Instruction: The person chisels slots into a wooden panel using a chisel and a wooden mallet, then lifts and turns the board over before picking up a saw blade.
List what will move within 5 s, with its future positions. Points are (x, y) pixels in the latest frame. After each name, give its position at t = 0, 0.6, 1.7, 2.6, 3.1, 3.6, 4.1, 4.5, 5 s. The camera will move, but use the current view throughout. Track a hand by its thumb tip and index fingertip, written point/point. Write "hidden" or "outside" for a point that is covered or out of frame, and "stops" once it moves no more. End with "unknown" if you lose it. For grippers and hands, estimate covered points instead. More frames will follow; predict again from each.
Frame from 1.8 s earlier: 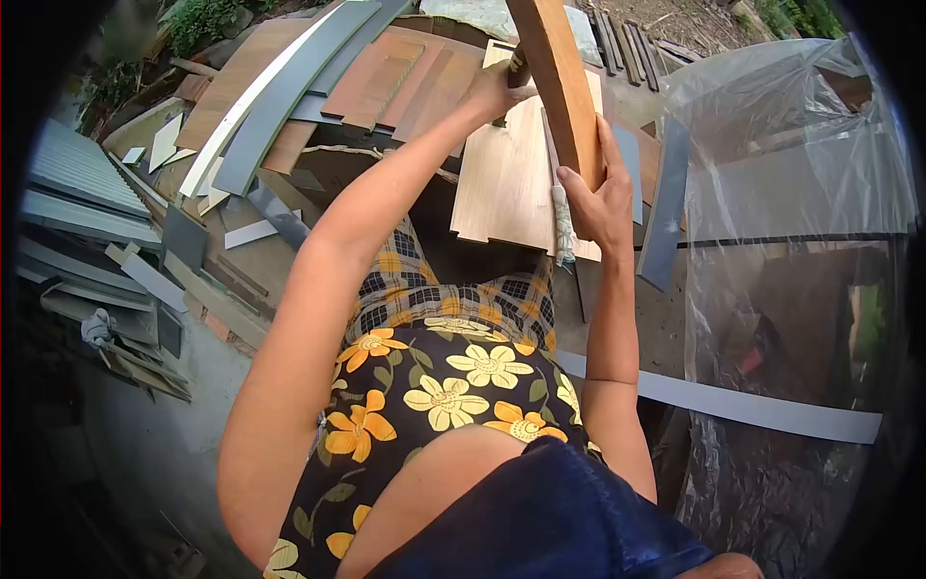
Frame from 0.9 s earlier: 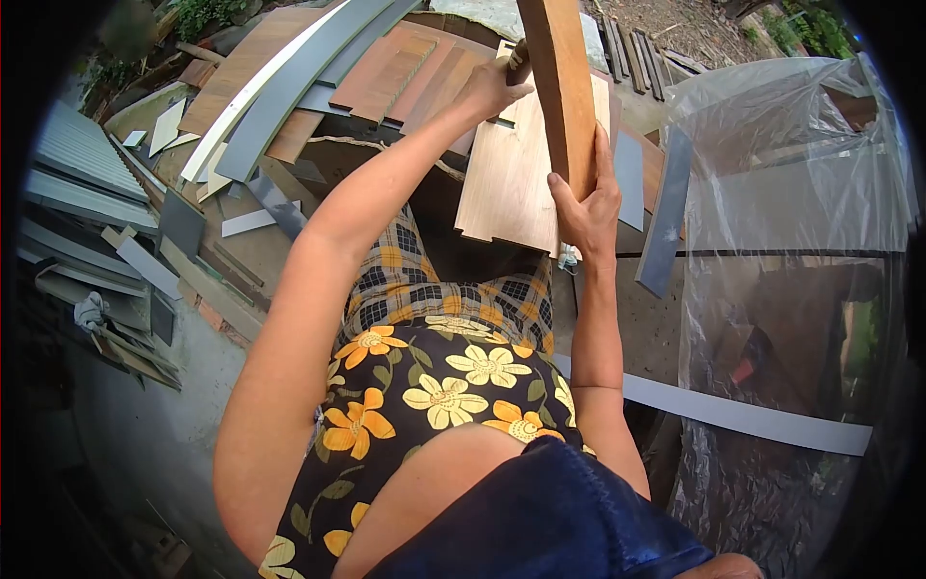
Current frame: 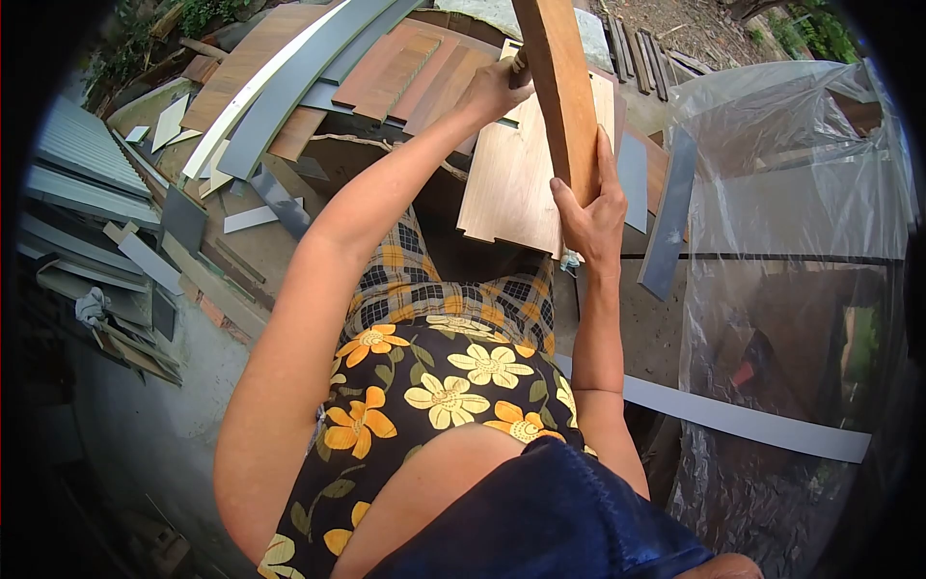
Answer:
wooden block mallet: (561, 87) (581, 94) (579, 105) (565, 99) (563, 92) (560, 94) (552, 91) (566, 98) (573, 99)
left hand: (531, 84)/(518, 75) (548, 91)/(533, 80) (549, 94)/(537, 83) (548, 87)/(534, 78) (533, 83)/(520, 72) (534, 82)/(519, 76) (534, 83)/(518, 76) (536, 86)/(524, 76) (546, 86)/(534, 80)
right hand: (558, 185)/(601, 132) (567, 193)/(614, 138) (571, 206)/(614, 152) (557, 200)/(602, 148) (553, 191)/(595, 136) (553, 194)/(597, 140) (551, 192)/(593, 137) (556, 193)/(599, 137) (563, 196)/(609, 144)

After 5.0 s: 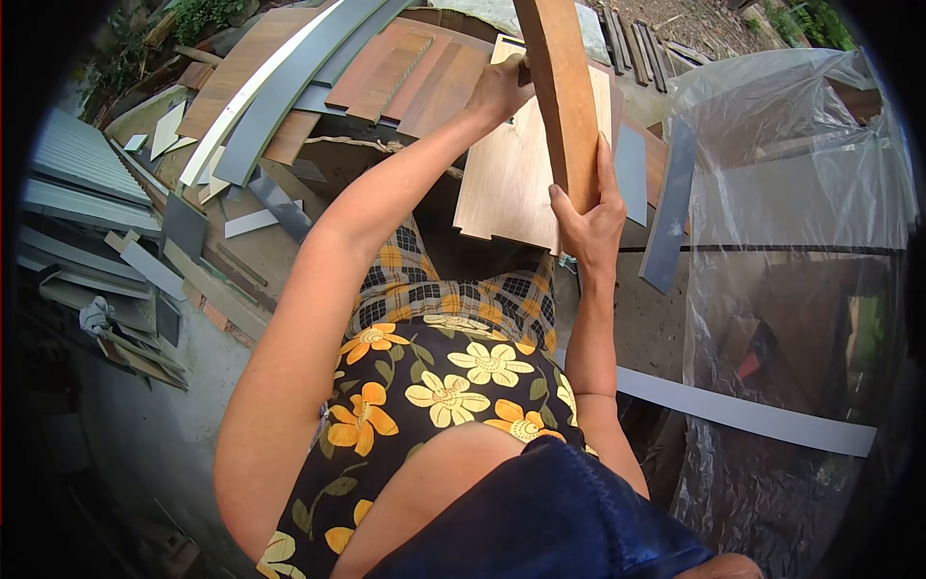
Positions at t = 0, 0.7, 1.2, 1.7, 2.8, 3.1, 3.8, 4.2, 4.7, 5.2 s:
wooden block mallet: (564, 93) (562, 99) (561, 95) (550, 97) (552, 89) (544, 89) (551, 94) (551, 98) (576, 99) (547, 96)
wood-handled chisel: (524, 74) (522, 76) (520, 78) hidden (505, 66) (505, 71) hidden hidden (526, 74) hidden
left hand: (539, 80)/(526, 75) (541, 88)/(535, 76) (538, 89)/(524, 81) (541, 90)/(533, 78) (521, 76)/(507, 68) (521, 76)/(510, 69) (536, 83)/(528, 70) (543, 88)/(535, 74) (536, 87)/(523, 80) (543, 89)/(538, 75)

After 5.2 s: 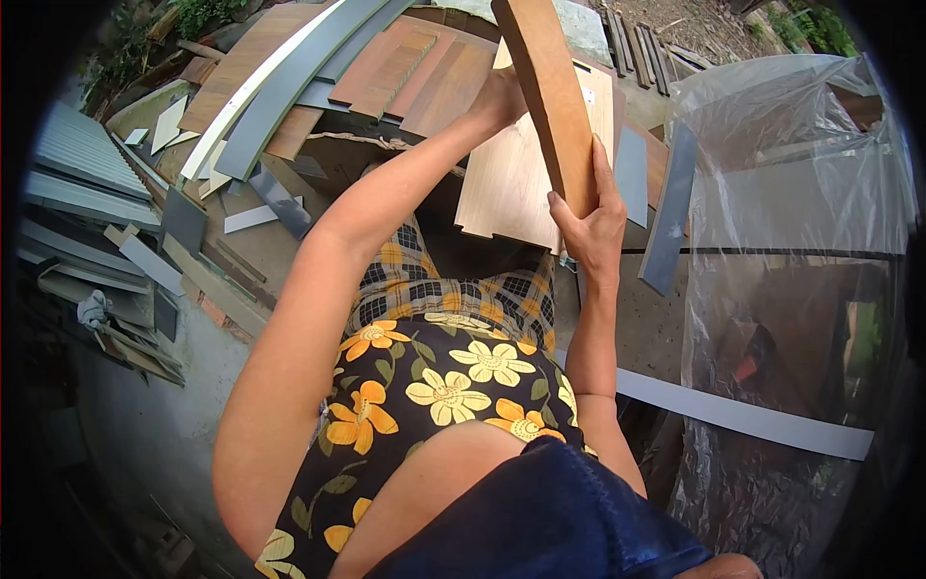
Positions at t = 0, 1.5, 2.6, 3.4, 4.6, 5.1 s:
wooden block mallet: (551, 96) (568, 94) (575, 99) (571, 102) (555, 98) (555, 95)
left hand: (547, 89)/(542, 75) (526, 81)/(512, 68) (536, 85)/(531, 73) (543, 92)/(534, 77) (530, 79)/(521, 65) (523, 76)/(512, 62)

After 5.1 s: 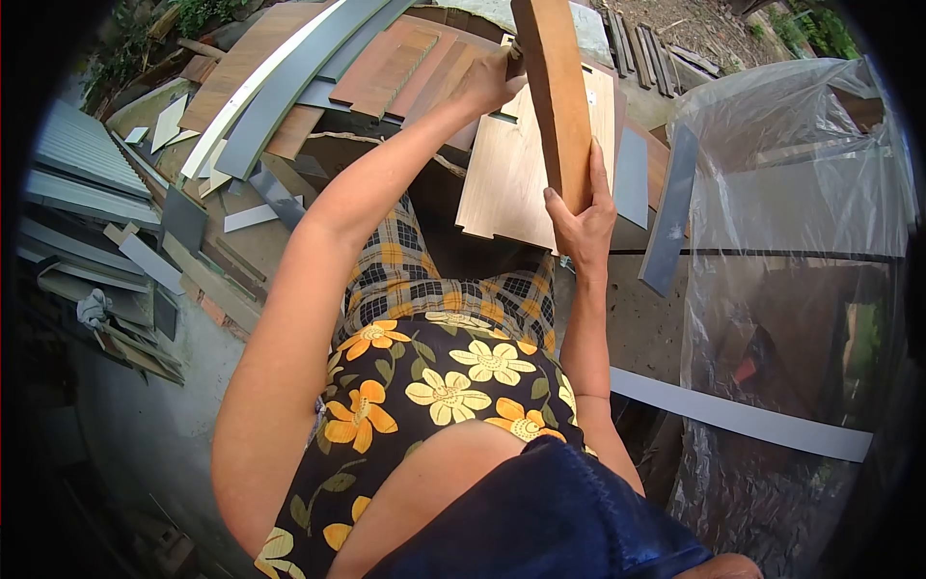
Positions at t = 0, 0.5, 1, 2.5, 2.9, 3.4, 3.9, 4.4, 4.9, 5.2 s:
wooden block mallet: (557, 96) (564, 103) (576, 102) (655, 200) (640, 206) stops
wood-handled chisel: (514, 67) (517, 69) (529, 71) (429, 112) (423, 136) (406, 133) (420, 148) (434, 162) (455, 169) (465, 177)
saw blade with cloth-wrapped handle: (566, 194) (566, 194) (566, 194) (566, 194) (566, 194) (566, 194) (576, 188) (673, 221) stops
left hand: (524, 77)/(513, 62) (529, 81)/(520, 69) (539, 83)/(530, 72) (440, 104)/(440, 102) (427, 117)/(427, 117) (431, 121)/(426, 123) (446, 140)/(439, 143) (460, 163)/(452, 162) (467, 191)/(456, 181) (475, 201)/(467, 182)
right hand: (551, 195)/(594, 142) (561, 203)/(604, 151) (567, 204)/(611, 151) (631, 246)/(651, 245) (625, 233)/(646, 236) (587, 221)/(622, 213) (572, 228)/(589, 217) (659, 242)/(676, 243) (619, 240)/(638, 234) (586, 244)/(615, 237)

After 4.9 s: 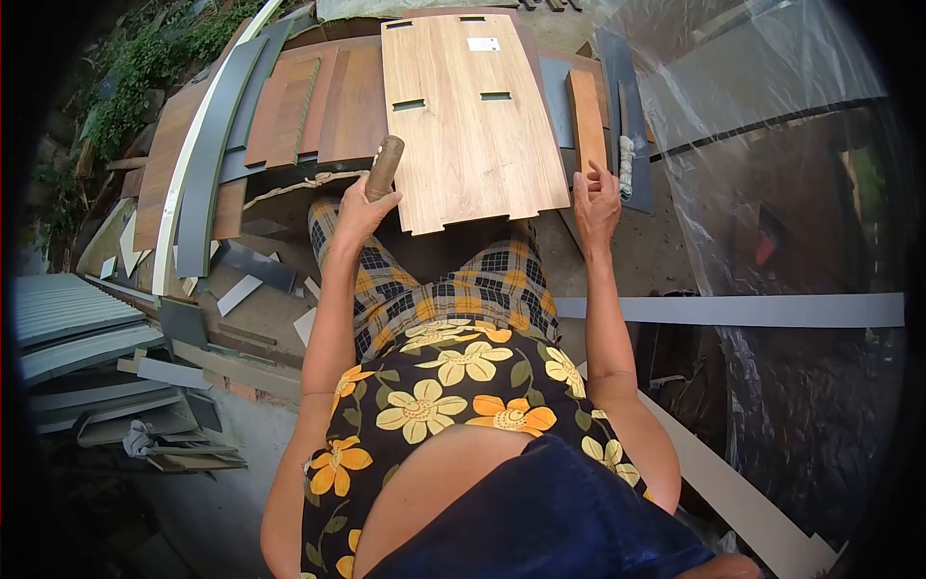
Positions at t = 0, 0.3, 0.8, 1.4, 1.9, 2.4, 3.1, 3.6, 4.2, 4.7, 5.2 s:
wooden block mallet: (587, 133) (587, 133) (587, 133) (587, 133) (587, 133) (590, 136) (589, 132) (588, 131) (565, 98) (561, 103) (548, 101)
wood-handled chisel: (379, 179) (394, 181) (378, 181) (374, 220) (360, 221) (350, 141) (475, 87) (504, 81) (505, 88) (497, 91) (489, 90)
light wooden panel with slots: (469, 120) (470, 120) (468, 124) (465, 149) stops
left hand: (399, 196)/(386, 190) (412, 200)/(399, 184) (392, 202)/(382, 185) (390, 240)/(380, 225) (379, 234)/(369, 226) (378, 143)/(370, 123) (494, 95)/(479, 74) (523, 91)/(503, 79) (526, 96)/(509, 75) (521, 95)/(503, 78) (510, 93)/(498, 72)
right hand: (574, 178)/(593, 163) (542, 195)/(570, 175) (527, 216)/(557, 199) (534, 238)/(548, 228) (581, 208)/(588, 204) (573, 171)/(605, 160) (570, 175)/(600, 157) (576, 175)/(600, 154) (591, 191)/(614, 105) (584, 200)/(604, 115) (576, 200)/(595, 114)

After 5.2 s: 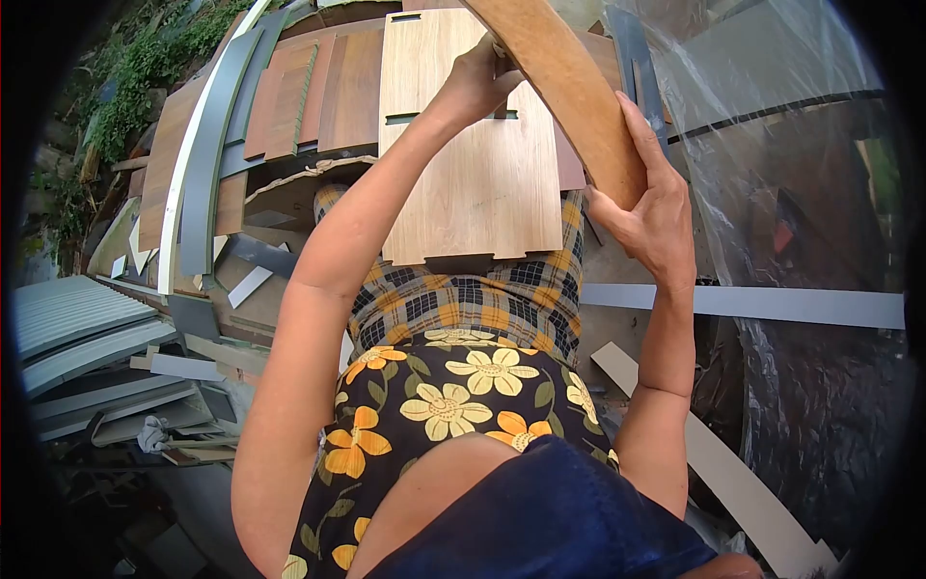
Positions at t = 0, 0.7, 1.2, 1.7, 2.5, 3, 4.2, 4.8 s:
wooden block mallet: (569, 81) (543, 82) (557, 85) (531, 84) (539, 94) (559, 95) (550, 106) (556, 106)
left hand: (524, 73)/(510, 50) (511, 70)/(499, 56) (516, 73)/(502, 59) (513, 63)/(511, 47) (525, 69)/(520, 52) (527, 69)/(527, 56) (536, 79)/(533, 65) (534, 71)/(532, 61)
right hand: (601, 192)/(622, 97) (580, 198)/(598, 106) (583, 199)/(608, 103) (569, 205)/(589, 113) (582, 211)/(601, 120) (594, 211)/(617, 119) (589, 229)/(614, 135) (594, 229)/(619, 137)

